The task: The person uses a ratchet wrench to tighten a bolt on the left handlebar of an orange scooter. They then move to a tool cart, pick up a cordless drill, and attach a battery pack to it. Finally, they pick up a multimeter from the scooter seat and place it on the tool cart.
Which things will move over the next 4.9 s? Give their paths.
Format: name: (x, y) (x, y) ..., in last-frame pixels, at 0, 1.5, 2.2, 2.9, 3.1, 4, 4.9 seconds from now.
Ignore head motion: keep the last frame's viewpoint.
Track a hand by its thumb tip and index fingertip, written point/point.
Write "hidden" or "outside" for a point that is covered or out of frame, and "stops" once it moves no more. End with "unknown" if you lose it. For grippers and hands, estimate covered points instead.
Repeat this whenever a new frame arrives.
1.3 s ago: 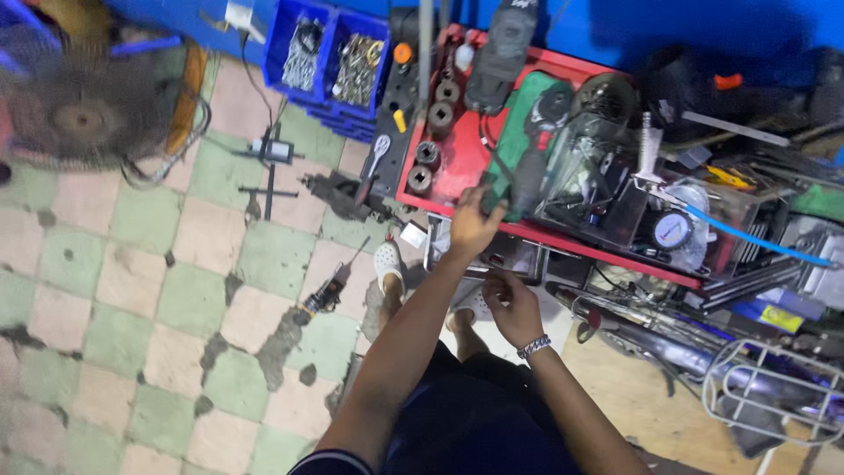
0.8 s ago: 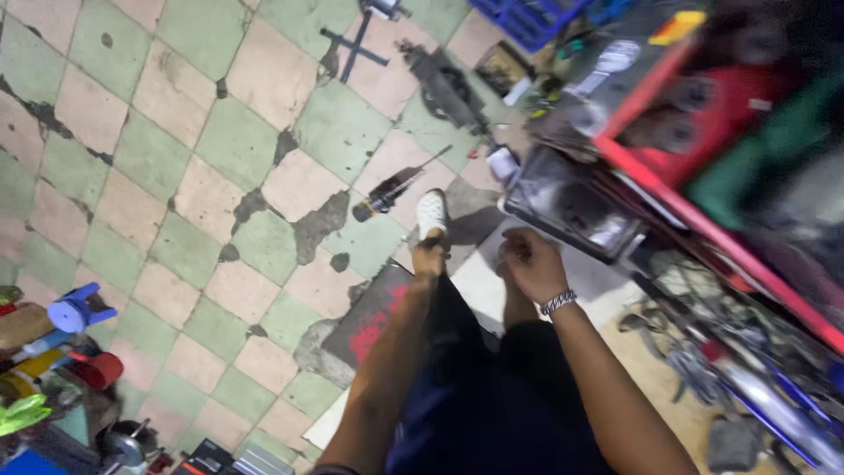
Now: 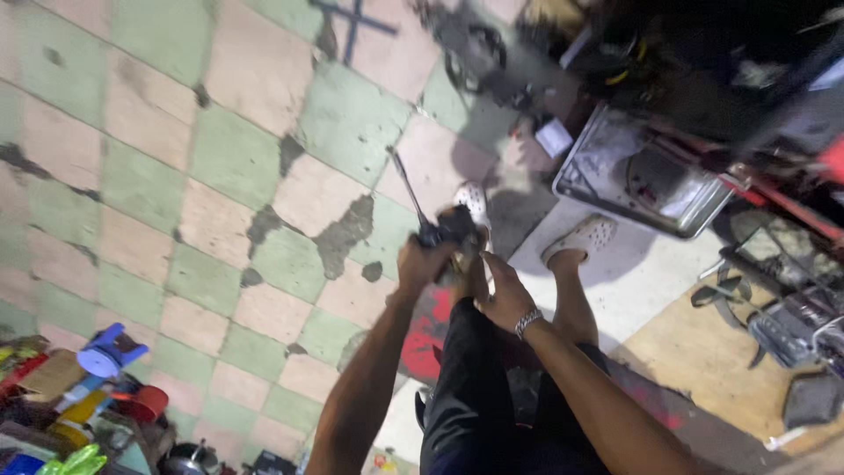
black and orange cordless drill: (448, 231) outside outside outside stops
long screwdriver bit: (404, 181) (697, 449) hidden hidden hidden hidden hidden
left hand: (455, 244)/(426, 244) outside outside outside outside outside/(835, 112) outside
right hand: (476, 294)/(482, 254) outside outside outside (767, 384)/(746, 349) (781, 310)/(758, 270) (789, 312)/(785, 284)

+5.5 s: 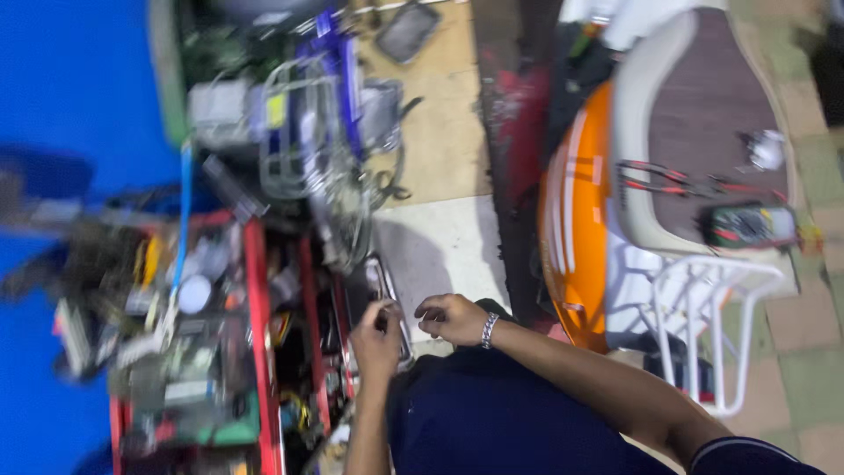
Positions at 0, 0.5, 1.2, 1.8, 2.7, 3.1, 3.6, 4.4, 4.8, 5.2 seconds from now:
green multimeter with leads: (749, 226) (749, 226) (745, 221) (756, 219) (627, 410) outside outside outside (371, 473) (260, 383)
left hand: (396, 309)/(394, 306) (501, 194)/(499, 191) (647, 197)/(670, 169) (730, 167)/(727, 155) (604, 366)/(606, 371) outside outside outside outside (381, 407)/(378, 409)
right hand: (422, 327)/(418, 318) (602, 209)/(593, 207) (709, 211)/(786, 244) (715, 207)/(800, 241) (621, 377)/(650, 456) outside outside outside outside/(334, 466) (244, 367)/(239, 369)

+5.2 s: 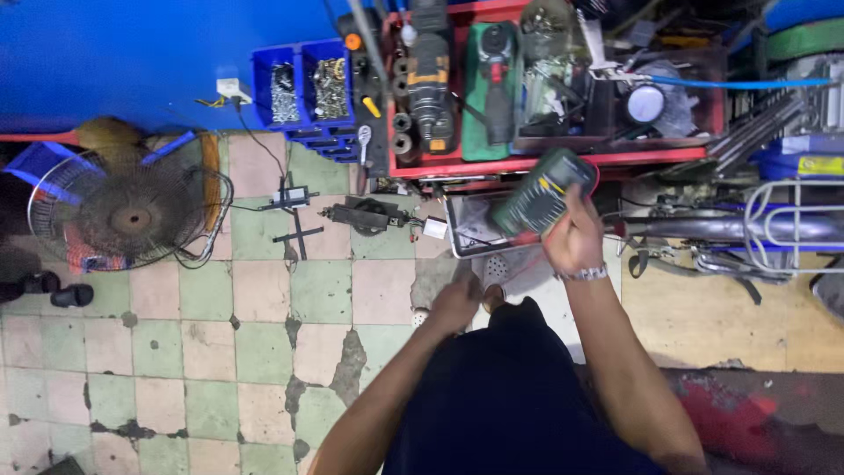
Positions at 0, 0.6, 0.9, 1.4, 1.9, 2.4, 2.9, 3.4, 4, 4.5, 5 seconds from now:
green multimeter with leads: (545, 193) (571, 205) (565, 195) (528, 239) (565, 163) (555, 66) (547, 80) (547, 80) (547, 80) hidden hidden
left hand: (477, 288)/(471, 281) (492, 291)/(494, 292) (474, 279)/(476, 281) (493, 191)/(489, 185) (567, 212)/(562, 198) (482, 242)/(480, 232) (342, 177)/(346, 175) (339, 164)/(343, 160) (630, 343)/(637, 345) (769, 466)/(768, 470) outside
right hand: (576, 187)/(563, 171) (612, 154)/(581, 159) (614, 142)/(571, 160) (507, 213)/(514, 218) (563, 137)/(558, 142) (539, 78)/(566, 65) (435, 211)/(438, 191) (403, 234)/(413, 214) (589, 409)/(603, 402) outside outside

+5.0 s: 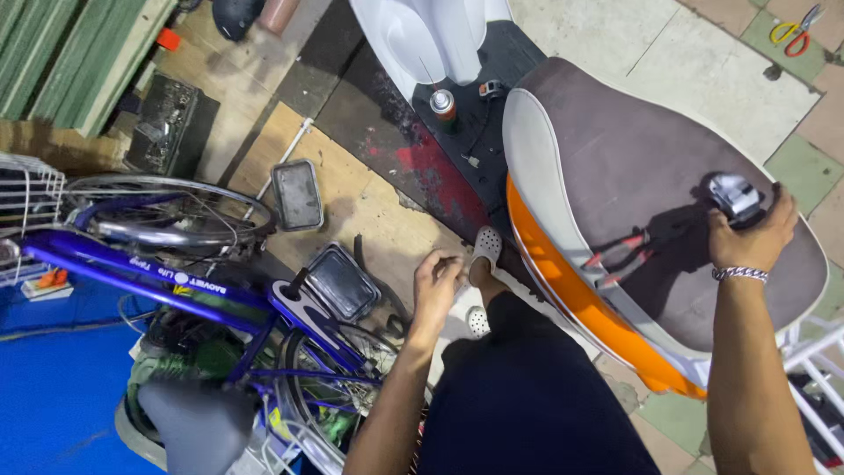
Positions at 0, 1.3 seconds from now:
chrome switch cover: (735, 198) (568, 93)
left hand: (460, 265)/(462, 261) (499, 110)/(495, 99)
right hand: (715, 222)/(774, 197) (576, 109)/(570, 109)

